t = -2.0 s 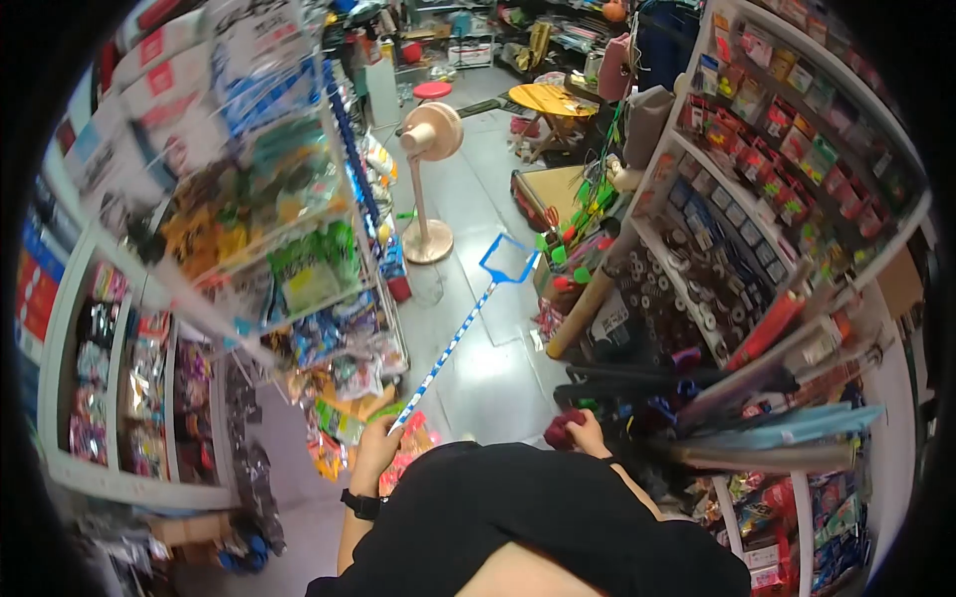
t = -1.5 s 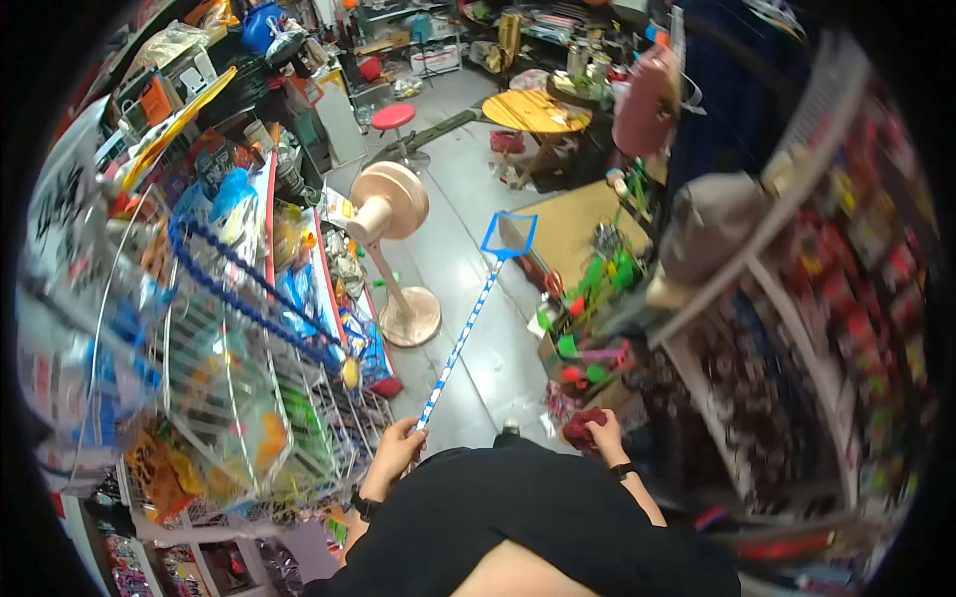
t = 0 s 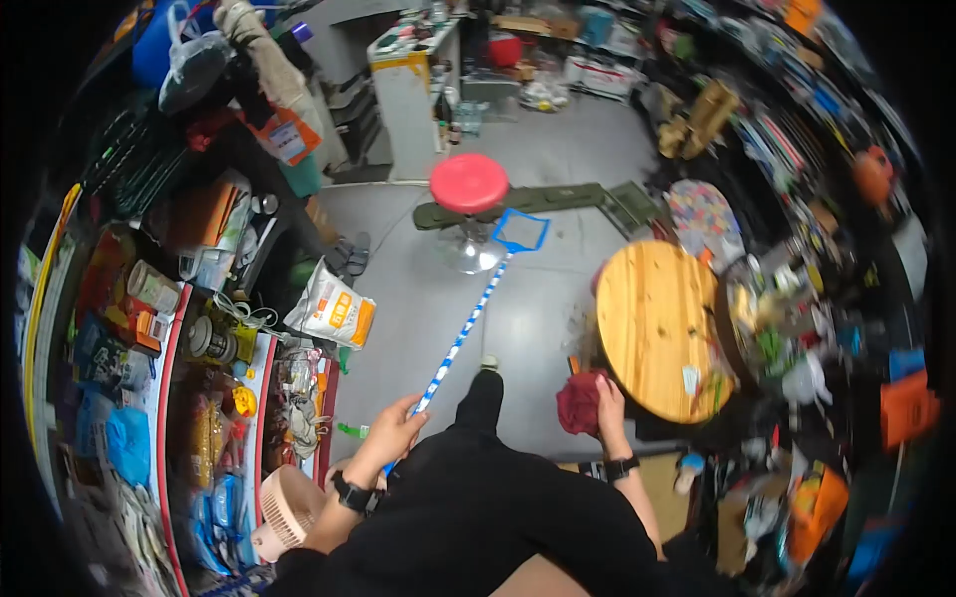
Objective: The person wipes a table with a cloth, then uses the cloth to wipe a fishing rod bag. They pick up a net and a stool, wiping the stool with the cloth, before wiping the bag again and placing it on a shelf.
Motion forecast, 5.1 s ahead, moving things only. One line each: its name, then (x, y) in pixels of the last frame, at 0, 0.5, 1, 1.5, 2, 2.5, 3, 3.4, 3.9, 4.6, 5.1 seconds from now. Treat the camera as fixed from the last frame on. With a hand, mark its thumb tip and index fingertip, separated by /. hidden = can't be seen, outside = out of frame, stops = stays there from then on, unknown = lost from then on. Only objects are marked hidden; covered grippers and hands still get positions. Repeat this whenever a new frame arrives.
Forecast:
blue hand net with blue-and-white handle: (469, 324) (514, 145) (492, 88) (459, 102) (462, 142) (502, 273) (426, 180) (416, 135) (398, 132) (428, 151) (474, 258)
dark red cloth: (581, 403) (617, 247) (599, 167) (558, 159) (555, 156) (538, 160) (538, 157) (551, 154) (552, 154) (546, 158) (543, 164)
left hand: (427, 413)/(426, 399) (494, 183)/(488, 185) (488, 146)/(488, 158) (480, 166)/(484, 176) (566, 211)/(574, 220) (600, 256)/(606, 258) (526, 212)/(535, 219) (482, 170)/(483, 175) (483, 170)/(484, 176) (496, 192)/(497, 199) (530, 265)/(527, 274)
right hand: (600, 377)/(592, 378) (630, 228)/(624, 234) (601, 152)/(598, 159) (551, 145)/(550, 151) (542, 144)/(542, 150) (526, 153)/(526, 156) (528, 150)/(530, 153) (543, 146)/(544, 150) (544, 146)/(545, 149) (537, 150)/(538, 154) (534, 158)/(535, 161)

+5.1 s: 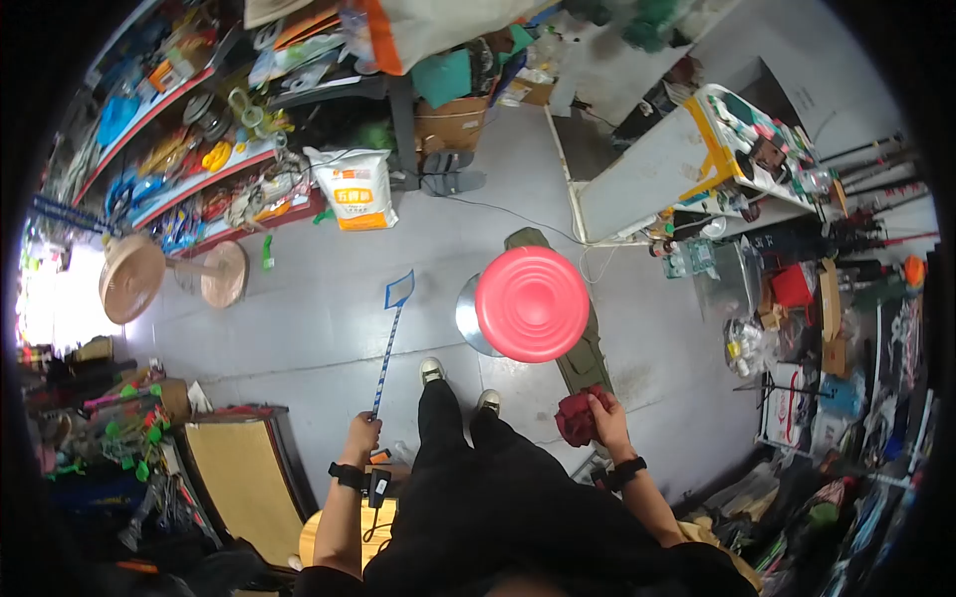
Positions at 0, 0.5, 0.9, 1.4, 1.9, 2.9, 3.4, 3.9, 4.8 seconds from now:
blue hand net with blue-and-white handle: (390, 343) (399, 341) (394, 403) (375, 447) (372, 456) (413, 398) stops
dark red cloth: (581, 416) (599, 413) (600, 417) (556, 419) (547, 417) (527, 370) (579, 337) (562, 334) (554, 352)
olive green fishing rod bag: (580, 358) (580, 358) (580, 358) (580, 358) (580, 358) (580, 358) (580, 358) (569, 324) (599, 292)
left hand: (380, 426)/(378, 421) (402, 450)/(396, 443) (385, 477)/(381, 475) (356, 513)/(358, 511) (360, 531)/(358, 532) (444, 388)/(434, 367) (579, 335)/(579, 322) (562, 340)/(558, 326) (554, 353)/(547, 340)
right hand: (590, 398)/(589, 400) (604, 395)/(606, 395) (604, 397)/(609, 399) (553, 396)/(557, 399) (545, 392)/(550, 398) (527, 361)/(535, 354) (623, 316)/(614, 318) (600, 357)/(603, 356) (624, 355)/(627, 355)

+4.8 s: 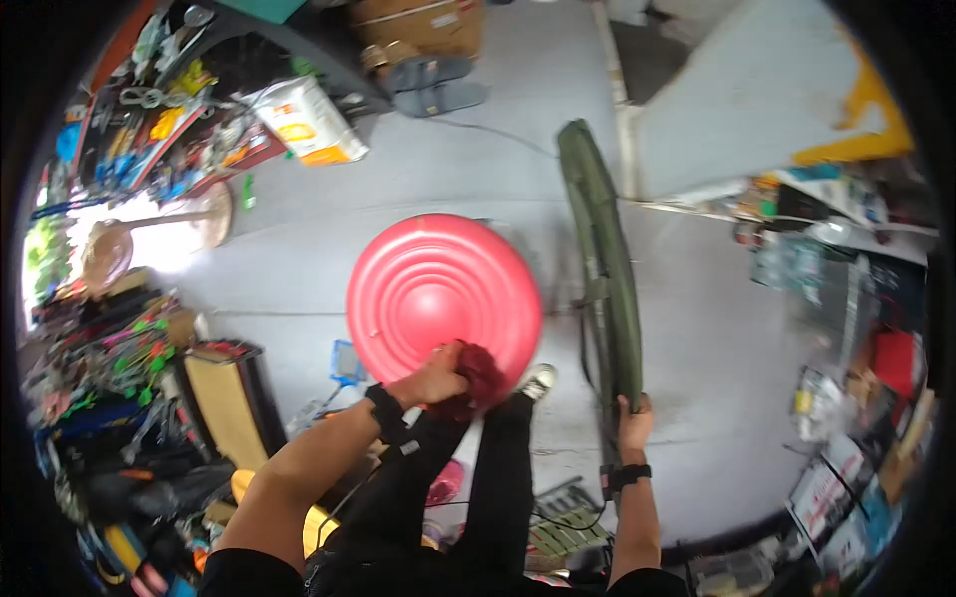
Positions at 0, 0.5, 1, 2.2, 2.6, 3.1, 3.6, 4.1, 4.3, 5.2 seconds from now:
blue hand net with blue-and-white handle: (341, 384) (341, 384) (341, 384) (341, 384) (341, 384) (341, 384) (341, 384) (341, 384) (341, 384) (316, 455)
dark red cloth: (471, 378) (645, 356) hidden hidden hidden hidden hidden hidden hidden hidden
olive green fishing rod bag: (606, 276) (734, 248) (817, 406) (811, 524) (772, 530) (793, 593) (754, 571) outside outside outside
left hand: (465, 382)/(471, 352) (593, 329)/(704, 240) unknown
right hand: (623, 396)/(631, 394) (692, 536)/(714, 519) (696, 569)/(721, 553) unknown

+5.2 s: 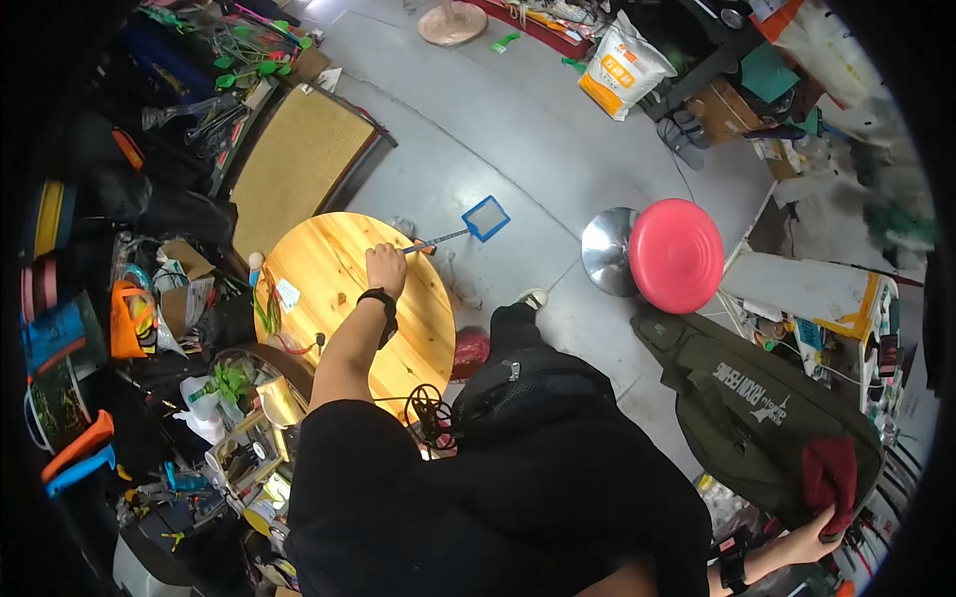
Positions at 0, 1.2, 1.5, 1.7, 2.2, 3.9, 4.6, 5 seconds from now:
blue hand net with blue-and-white handle: (445, 237) (520, 190) (621, 181) (724, 176) (839, 146) (736, 178) (844, 208) (823, 198)
dark red cloth: (829, 478) (868, 446) (868, 456) (860, 464) (824, 504) hidden (777, 530) (826, 478)
olive green fishing rod bag: (754, 410) (839, 408) (843, 418) (838, 424) (813, 449) (751, 402) (757, 414) (816, 393)
left hand: (396, 256)/(393, 258) (470, 260)/(452, 266) (536, 239)/(518, 243) (632, 199)/(619, 199) (812, 175)/(812, 168) (747, 161)/(752, 160) (819, 169)/(826, 168) (808, 170)/(818, 171)
right hand: (836, 508)/(842, 523) (873, 470)/(879, 484) (871, 479)/(876, 493) (863, 488)/(867, 503) (824, 527)/(827, 540) (814, 520)/(799, 543) (783, 541)/(767, 556) (828, 489)/(819, 507)

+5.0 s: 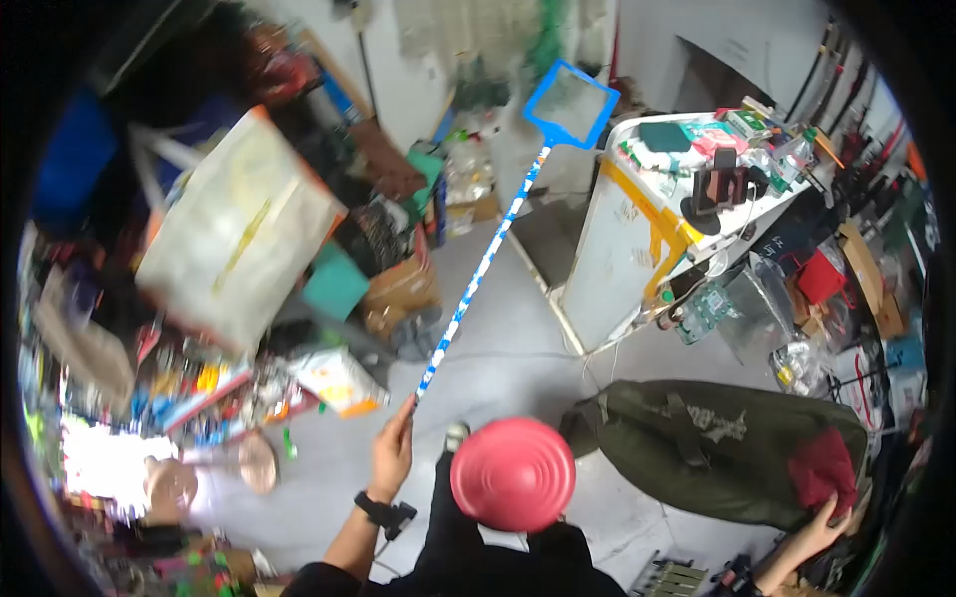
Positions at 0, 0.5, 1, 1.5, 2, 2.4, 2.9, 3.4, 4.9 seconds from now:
blue hand net with blue-and-white handle: (503, 228) outside outside outside outside outside outside hidden outside
dark red cloth: (823, 472) (823, 495) (821, 557) outside (811, 592) (809, 594) (806, 593) outside outside
olive green fishing rod bag: (717, 445) (738, 521) (707, 584) outside outside outside outside outside outside
left hand: (404, 421)/(408, 397) outside outside outside outside outside outside unknown
right hand: (833, 489)/(844, 494) (843, 508)/(858, 497) (832, 571)/(852, 552) unknown

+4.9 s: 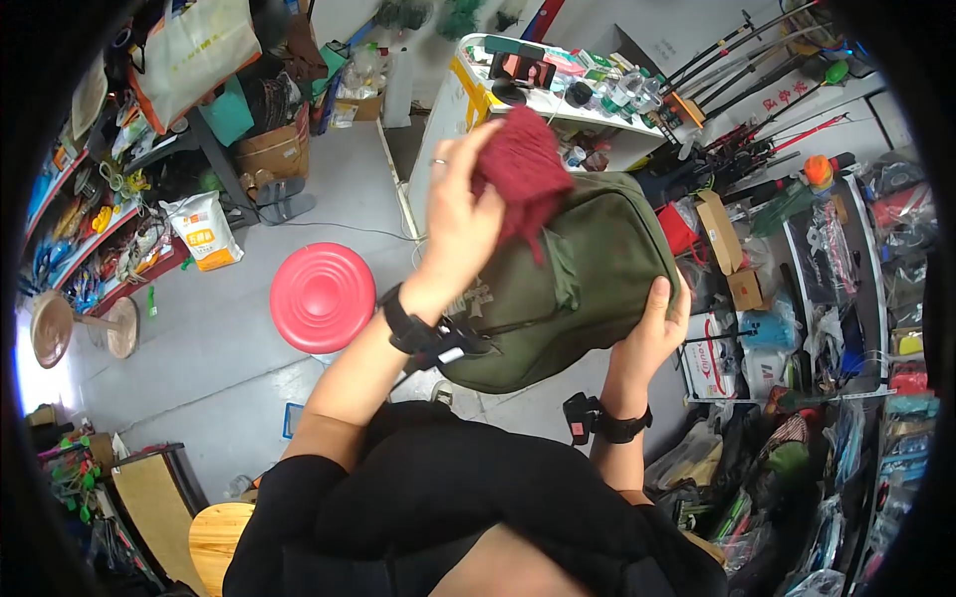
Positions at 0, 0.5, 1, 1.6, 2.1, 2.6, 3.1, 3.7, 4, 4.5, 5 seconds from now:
dark red cloth: (523, 175) (581, 296) (491, 301) (459, 338) (453, 282) (498, 378) (645, 362) (489, 343) (437, 336) (279, 253) (369, 274)
olive green fishing rod bag: (553, 284) (516, 284) (544, 310) (546, 326) (578, 372) (583, 376) (555, 375) (651, 323) (588, 329) (360, 319) (393, 313)
left hand: (511, 196)/(525, 151) (562, 320)/(579, 321) (489, 314)/(498, 299) (466, 337)/(470, 321) (455, 300)/(461, 281) (482, 396)/(488, 392) (601, 429)/(612, 370) (489, 371)/(481, 362) (444, 367)/(428, 358) (278, 271)/(278, 261) (375, 287)/(379, 279)
right hand: (664, 279)/(664, 264) (667, 283)/(664, 269) (684, 302)/(675, 288) (696, 330)/(694, 315) (687, 374)/(694, 381) (688, 345)/(696, 356) (701, 327)/(707, 331) (836, 263)/(831, 253) (853, 265)/(849, 254) (562, 327)/(556, 323) (478, 355)/(482, 358)

